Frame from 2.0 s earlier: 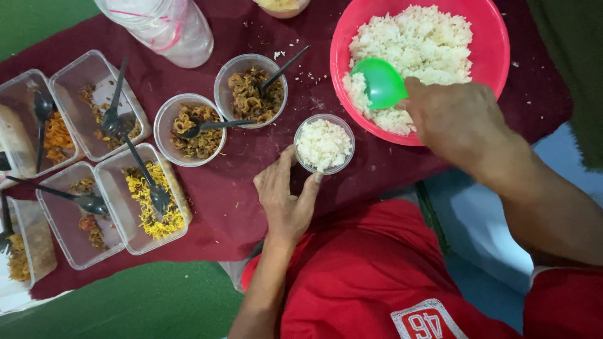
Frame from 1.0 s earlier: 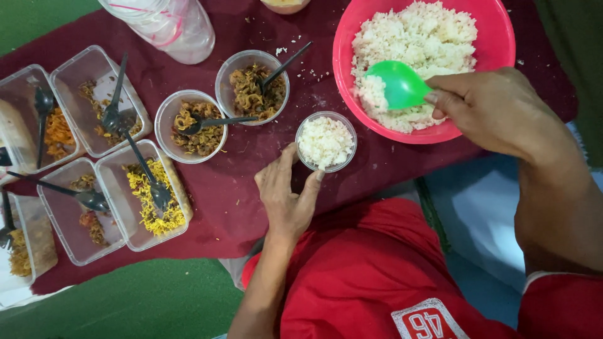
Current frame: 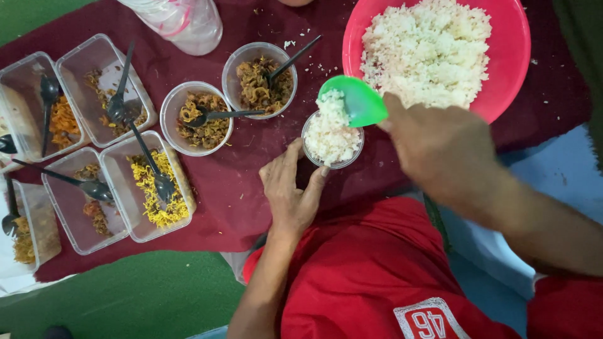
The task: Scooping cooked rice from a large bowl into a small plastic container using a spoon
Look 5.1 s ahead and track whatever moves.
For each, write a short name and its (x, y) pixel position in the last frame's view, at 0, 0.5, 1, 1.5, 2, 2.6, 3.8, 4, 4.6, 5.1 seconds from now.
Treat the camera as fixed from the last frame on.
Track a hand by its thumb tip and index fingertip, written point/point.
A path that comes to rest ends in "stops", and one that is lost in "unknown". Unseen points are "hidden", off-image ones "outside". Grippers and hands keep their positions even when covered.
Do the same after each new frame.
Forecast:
green plastic rice spoon: (363, 103) (339, 140) (332, 146) (302, 171) (320, 162) (307, 168) (305, 173) (304, 168) (310, 177) (298, 169)
small clear plastic cup of rice: (333, 139) (333, 138) (328, 142) (295, 172) stops
left hand: (324, 168)/(300, 142) (339, 171)/(297, 135) (338, 172)/(296, 138) (313, 211)/(256, 165) (318, 215)/(264, 151) (315, 211)/(268, 155) stops
right hand: (382, 125)/(387, 96) (368, 161)/(358, 138) (357, 164)/(346, 138) (331, 186)/(316, 161) (347, 177)/(340, 158) (337, 169)/(317, 147) (323, 200)/(307, 162) (329, 182)/(311, 169) (348, 180)/(316, 173) (341, 178)/(305, 166)

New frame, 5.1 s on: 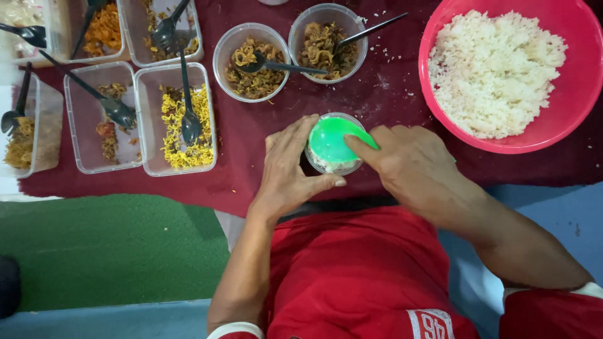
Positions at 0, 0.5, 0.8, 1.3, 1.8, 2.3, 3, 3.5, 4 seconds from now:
green plastic rice spoon: (341, 140) (341, 142) (342, 136) (345, 137) (349, 141) (342, 136) (348, 131) (344, 131) (353, 131)
left hand: (345, 184)/(316, 118) (343, 185)/(317, 119) (344, 185)/(316, 118) (344, 182)/(314, 118) (341, 179)/(313, 118) (340, 180)/(312, 119) (341, 176)/(309, 116) (337, 174)/(307, 115) (341, 179)/(306, 114)
right hand: (382, 161)/(350, 139) (379, 161)/(352, 143) (390, 155)/(354, 137) (378, 156)/(353, 140) (387, 164)/(359, 145) (373, 157)/(351, 139) (378, 155)/(355, 135) (368, 155)/(348, 136) (376, 157)/(358, 135)

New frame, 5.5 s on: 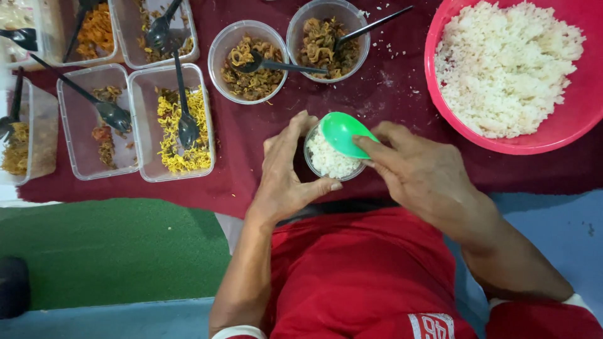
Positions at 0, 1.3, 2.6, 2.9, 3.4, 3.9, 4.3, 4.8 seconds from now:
green plastic rice spoon: (350, 137) (350, 142) (356, 124) (352, 142) (345, 140) (340, 145) (337, 145) (337, 138)
right hand: (372, 161)/(356, 140) (365, 170)/(354, 147) (367, 150)/(364, 128) (364, 169)/(355, 147) (360, 165)/(352, 146) (366, 164)/(349, 150) (354, 167)/(344, 150) (355, 159)/(341, 143)

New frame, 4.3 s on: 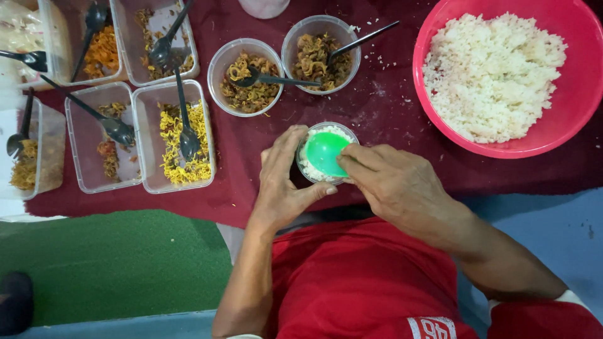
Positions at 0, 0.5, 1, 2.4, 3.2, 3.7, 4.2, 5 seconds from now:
green plastic rice spoon: (332, 154) (332, 147) (335, 145) (335, 139) (338, 152) (345, 148) (332, 146) (327, 148)
left hand: (337, 190)/(306, 130) (336, 190)/(305, 130) (337, 187)/(302, 131) (333, 177)/(300, 128) (342, 188)/(303, 129) stops
right hand: (348, 175)/(339, 159) (349, 167)/(336, 152) (345, 170)/(338, 154) (347, 161)/(342, 152) (350, 173)/(344, 160) (356, 167)/(349, 158) (344, 168)/(337, 151) (346, 165)/(339, 158)

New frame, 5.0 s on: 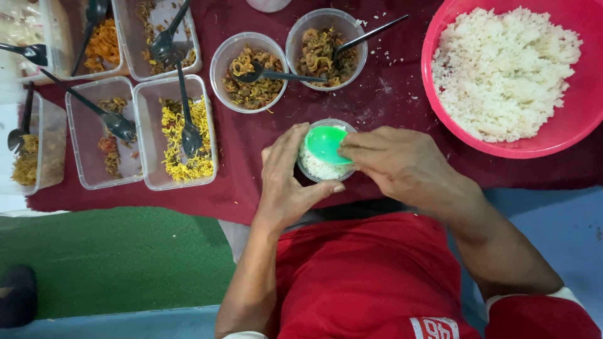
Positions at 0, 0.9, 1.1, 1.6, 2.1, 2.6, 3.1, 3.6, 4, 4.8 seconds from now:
green plastic rice spoon: (332, 146) (329, 147) (330, 146) (334, 143) (345, 142) (332, 160) (332, 145) (330, 146) (330, 143) (339, 140)
right hand: (350, 163)/(343, 157) (354, 161)/(336, 145) (359, 166)/(338, 154) (351, 165)/(341, 154) (356, 167)/(347, 153) (344, 184)/(337, 169) (344, 169)/(340, 152) (349, 169)/(347, 167) (344, 164)/(338, 156) (354, 157)/(350, 145)

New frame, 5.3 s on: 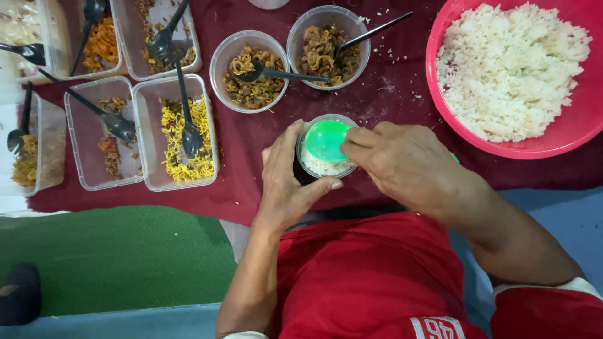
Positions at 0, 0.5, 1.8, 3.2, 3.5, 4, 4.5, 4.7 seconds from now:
green plastic rice spoon: (332, 141) (338, 142) (357, 132) (352, 136) (346, 136) (341, 136) (348, 136) (347, 142)
small clear plastic cup of rice: (329, 146) (332, 147) (331, 146) (340, 142) stops
left hand: (343, 187)/(298, 123) (343, 186)/(299, 123) (345, 184)/(302, 124) (352, 190)/(322, 111) (352, 189)/(322, 112) (352, 188)/(322, 110) stops
right hand: (356, 161)/(354, 165) (349, 170)/(343, 157) (367, 151)/(360, 146) (362, 158)/(359, 148) (363, 158)/(355, 151) (361, 159)/(348, 152) (355, 161)/(354, 153) (354, 165)/(350, 158)

